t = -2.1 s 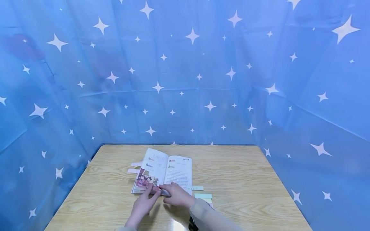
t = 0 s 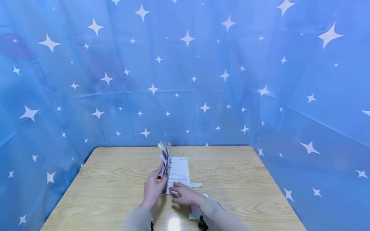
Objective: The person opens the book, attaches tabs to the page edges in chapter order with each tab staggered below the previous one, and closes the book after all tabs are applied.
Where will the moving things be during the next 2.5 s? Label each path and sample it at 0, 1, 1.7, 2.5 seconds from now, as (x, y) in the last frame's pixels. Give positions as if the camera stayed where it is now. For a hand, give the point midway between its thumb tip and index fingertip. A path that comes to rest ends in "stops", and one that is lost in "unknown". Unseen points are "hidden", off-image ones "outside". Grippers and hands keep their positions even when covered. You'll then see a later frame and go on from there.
left hand: (168, 171) (191, 183) (183, 181) (175, 184)
right hand: (175, 195) (193, 189) (183, 193) (176, 196)

